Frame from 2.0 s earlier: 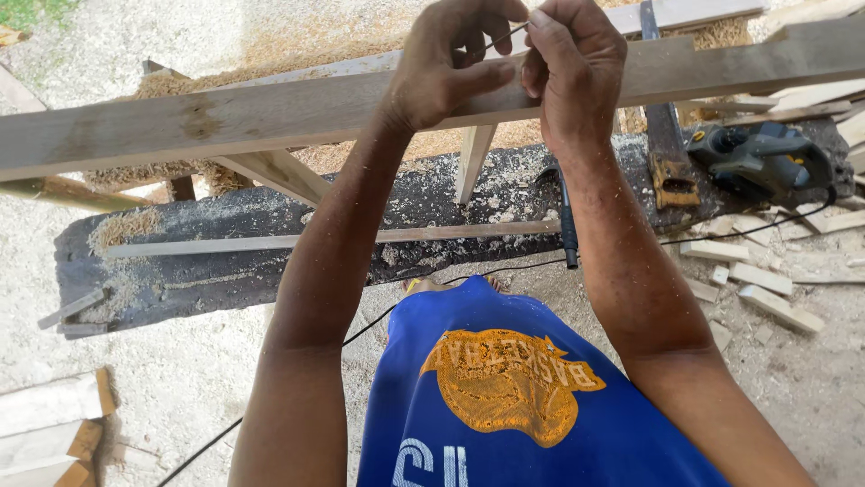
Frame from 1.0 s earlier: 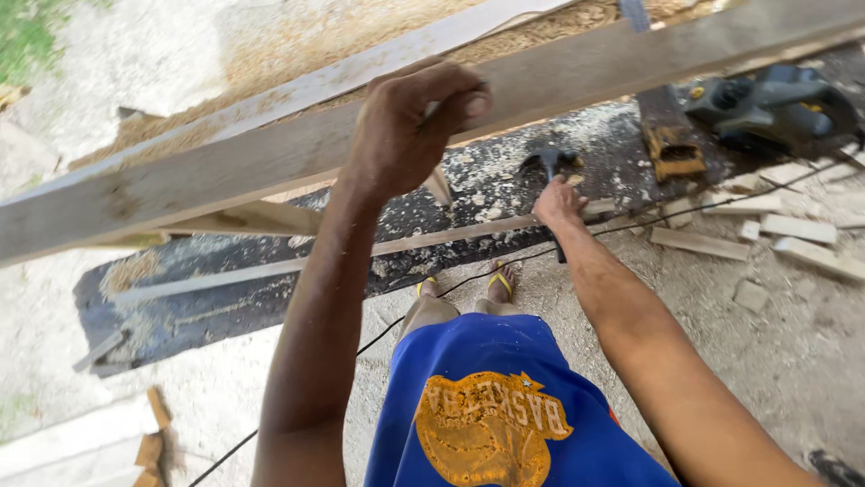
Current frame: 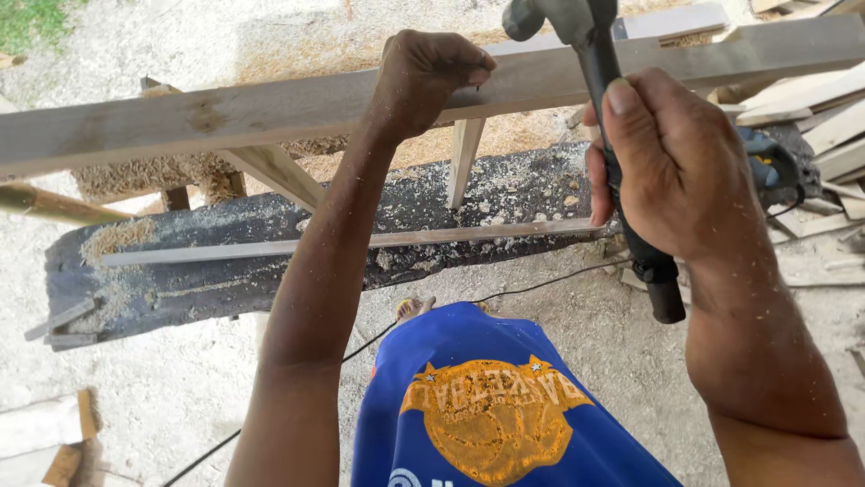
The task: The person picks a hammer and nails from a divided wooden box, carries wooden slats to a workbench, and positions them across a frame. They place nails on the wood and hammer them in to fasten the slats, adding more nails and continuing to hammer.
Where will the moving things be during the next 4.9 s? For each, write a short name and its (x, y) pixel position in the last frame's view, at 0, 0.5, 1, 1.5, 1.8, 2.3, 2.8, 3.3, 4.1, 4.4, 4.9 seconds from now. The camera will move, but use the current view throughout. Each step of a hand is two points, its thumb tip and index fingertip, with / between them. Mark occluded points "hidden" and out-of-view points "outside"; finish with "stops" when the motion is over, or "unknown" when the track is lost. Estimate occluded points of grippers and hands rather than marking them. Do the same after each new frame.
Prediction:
black claw hammer: (615, 135) (630, 91) (629, 85) (613, 106) outside (850, 142) (592, 113) (579, 140) (558, 184) (551, 184) (586, 188)
left hand: (484, 68)/(489, 65) (487, 65)/(492, 63) (488, 68)/(495, 72) (485, 70)/(491, 76) (484, 72)/(491, 75) (489, 75)/(492, 76) (488, 110)/(482, 57) (466, 121)/(459, 73) stops
right hand: (621, 98)/(593, 129) (600, 55)/(587, 98) (581, 21)/(575, 82) (578, 54)/(585, 98) (843, 41)/(746, 94) (801, 11)/(724, 79) (584, 90)/(580, 136) (578, 117)/(568, 160) (561, 140)/(542, 166) (559, 142)/(536, 167) (593, 165)/(572, 208)

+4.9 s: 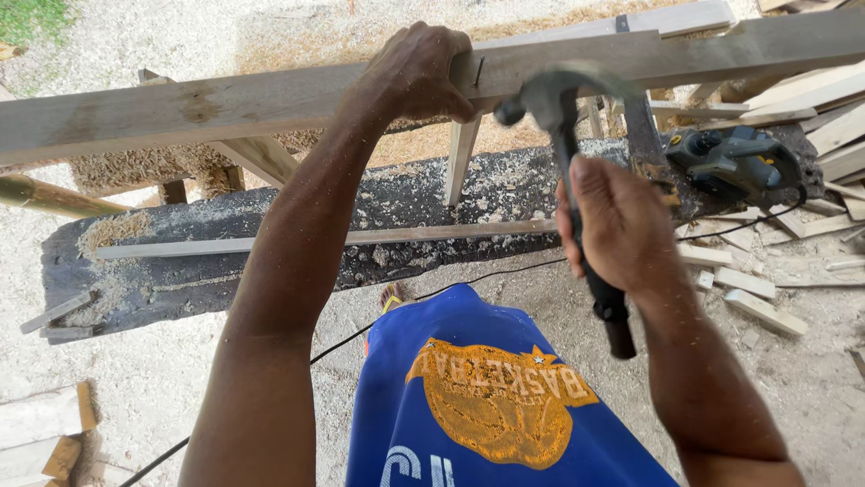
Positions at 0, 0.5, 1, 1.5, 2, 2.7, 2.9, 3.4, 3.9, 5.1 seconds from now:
black claw hammer: (578, 189) (612, 120) (551, 129) (550, 129) (575, 117) (793, 130) (560, 133) (555, 123) (554, 131) (711, 81)
thin steel nail: hidden hidden hidden hidden hidden hidden hidden hidden outside (507, 16)
left hand: (466, 118)/(460, 74) (467, 118)/(462, 79) (473, 112)/(470, 75) (472, 110)/(470, 79) (471, 103)/(464, 79) (471, 104)/(474, 62) (421, 9)/(420, 17) outside (453, 17)/outside (491, 42)/(492, 44)
right hand: (587, 166)/(566, 209) (590, 56)/(581, 119) (525, 50)/(538, 114) (539, 87)/(546, 138) (566, 88)/(562, 142) outside/(745, 108) (546, 116)/(553, 153) (548, 102)/(555, 141) (545, 116)/(549, 149) outside/(676, 41)

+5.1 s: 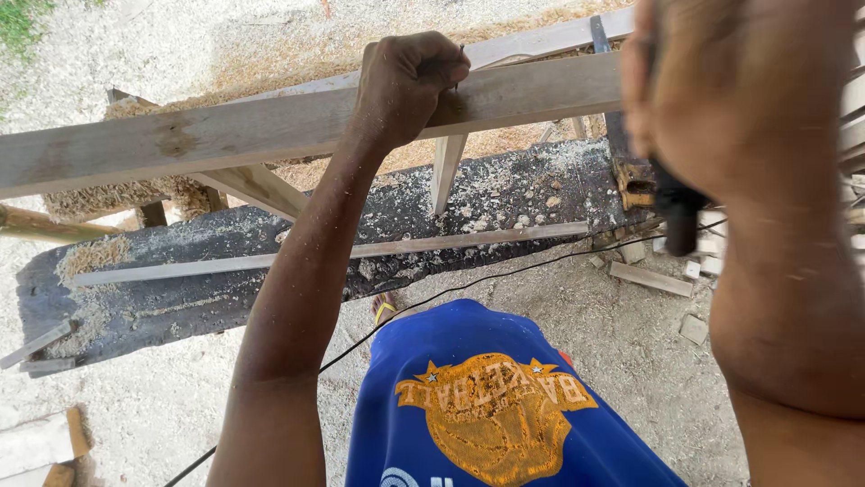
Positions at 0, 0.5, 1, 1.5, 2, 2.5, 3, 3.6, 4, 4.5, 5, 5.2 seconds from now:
black claw hammer: (665, 122) (633, 170) (620, 184) (602, 182) (540, 117) (544, 122) (571, 127) (766, 161) (638, 110) (556, 151) (549, 199) (538, 195)
notched wooden frame with two crosspieces: (314, 122) (314, 122) (314, 122) (314, 122) (314, 122) (314, 122) (314, 122) (314, 122) (314, 122) (314, 122) (314, 122) (360, 82)
thin steel nail: (459, 65) (458, 64) (452, 69) (444, 81) (444, 81) (444, 81) (444, 81) hidden hidden hidden hidden hidden
left hand: (460, 63)/(461, 65) (461, 65)/(463, 71) (463, 65)/(466, 65) (410, 49)/(394, 86) (408, 58)/(395, 99) (412, 64)/(402, 101) (418, 57)/(412, 90) (421, 66)/(412, 74) (426, 63)/(419, 84) (428, 48)/(412, 80) (502, 120)/(510, 10) (498, 108)/(488, 42)
right hand: outside/(631, 79) (556, 7)/(567, 92) (534, 38)/(552, 104) (533, 53)/(551, 111) (503, 63)/(528, 127) (529, 92)/(544, 142) (559, 87)/(558, 142) (697, 95)/(682, 117) (648, 84)/(609, 125) (559, 141)/(550, 178) (536, 193)/(549, 199) (521, 193)/(535, 193)

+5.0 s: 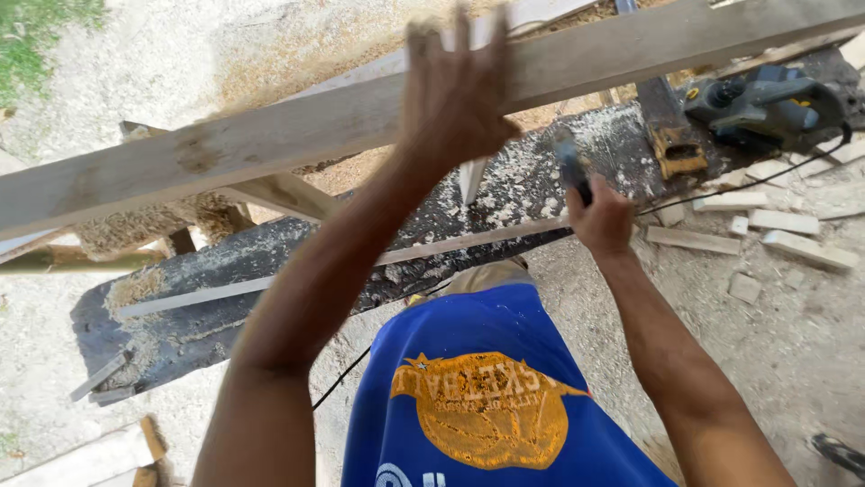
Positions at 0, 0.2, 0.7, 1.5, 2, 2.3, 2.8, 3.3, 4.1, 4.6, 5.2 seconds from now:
black claw hammer: (578, 183) (565, 176) (601, 183) stops
notched wooden frame with two crosspieces: (345, 122) (358, 119) (331, 103) (271, 88) (281, 155) (331, 194) (239, 228) (290, 221) (337, 211) (333, 219) (335, 245)
long wooden slat: (387, 257) (387, 257) (387, 257) (387, 257) (387, 257) (387, 257) (387, 257) (387, 257) (387, 257) (372, 266) (416, 205)
left hand: (522, 115)/outside (515, 100)/(497, 30) (489, 40)/outside outside (171, 152)/(166, 131) (253, 196)/(288, 199) (187, 231)/(196, 196) (292, 223)/(282, 218) (314, 221)/(300, 210) (313, 223)/(289, 215) (410, 253)/(377, 220)
right hand: (564, 179)/(579, 184) (546, 177)/(562, 175) (503, 170)/(520, 142) outside (164, 45)/outside (219, 219)/(208, 172) (171, 270)/(120, 220) (238, 245)/(225, 214) (306, 251)/(308, 213) (412, 260)/(406, 253) (413, 231)/(411, 207)

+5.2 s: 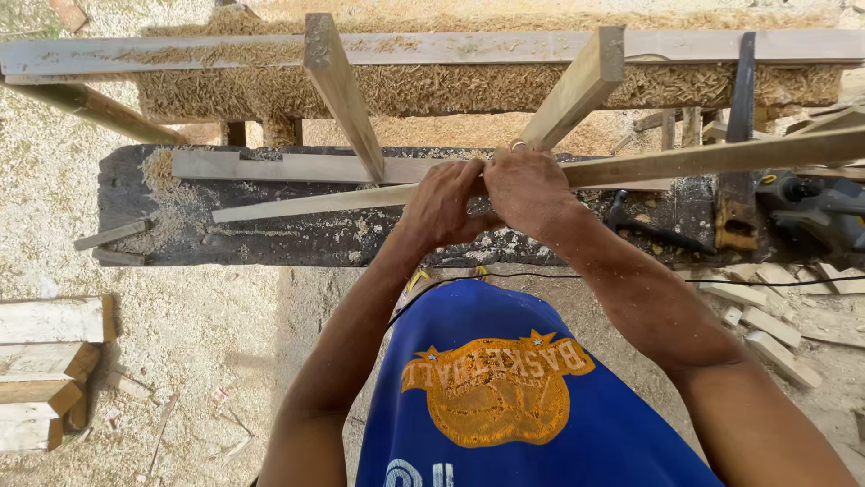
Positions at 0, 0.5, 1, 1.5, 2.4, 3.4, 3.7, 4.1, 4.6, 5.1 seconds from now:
long wooden slat: (541, 177) (505, 58) (528, 28) (499, 27) (441, 33) (466, 101) (461, 96) (482, 100) (511, 94) (511, 94)
left hand: (501, 222)/(482, 179) (560, 60)/(534, 26) outside outside (328, 85)/(300, 55) (331, 150)/(337, 92) (328, 152)/(329, 87) (373, 167)/(363, 60) (672, 222)/(746, 170) outside
right hand: (505, 203)/(511, 180) (575, 97)/(670, 34) (543, 151)/(625, 42) (603, 131)/(617, 36) (632, 99)/outside (633, 165)/(649, 89) (617, 167)/(637, 88) (604, 180)/(603, 52) (686, 207)/(769, 147) outside

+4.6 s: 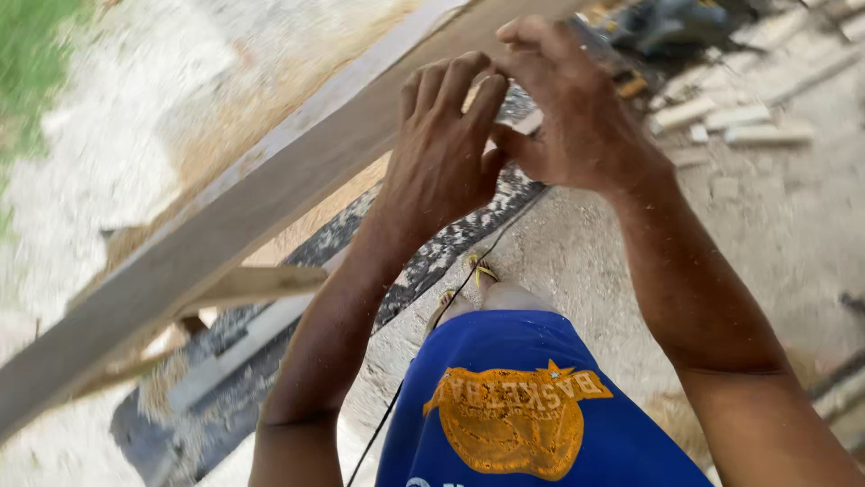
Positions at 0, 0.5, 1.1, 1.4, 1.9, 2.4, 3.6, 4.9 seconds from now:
small bunch of nails: hidden hidden hidden hidden hidden hidden outside (648, 270)
left hand: (496, 148)/(497, 80) (719, 347)/(749, 322) outside outside outside outside outside (650, 279)/(647, 269)
right hand: (492, 132)/(494, 55) (750, 347)/(770, 330) outside outside outside outside outside (672, 276)/(662, 257)

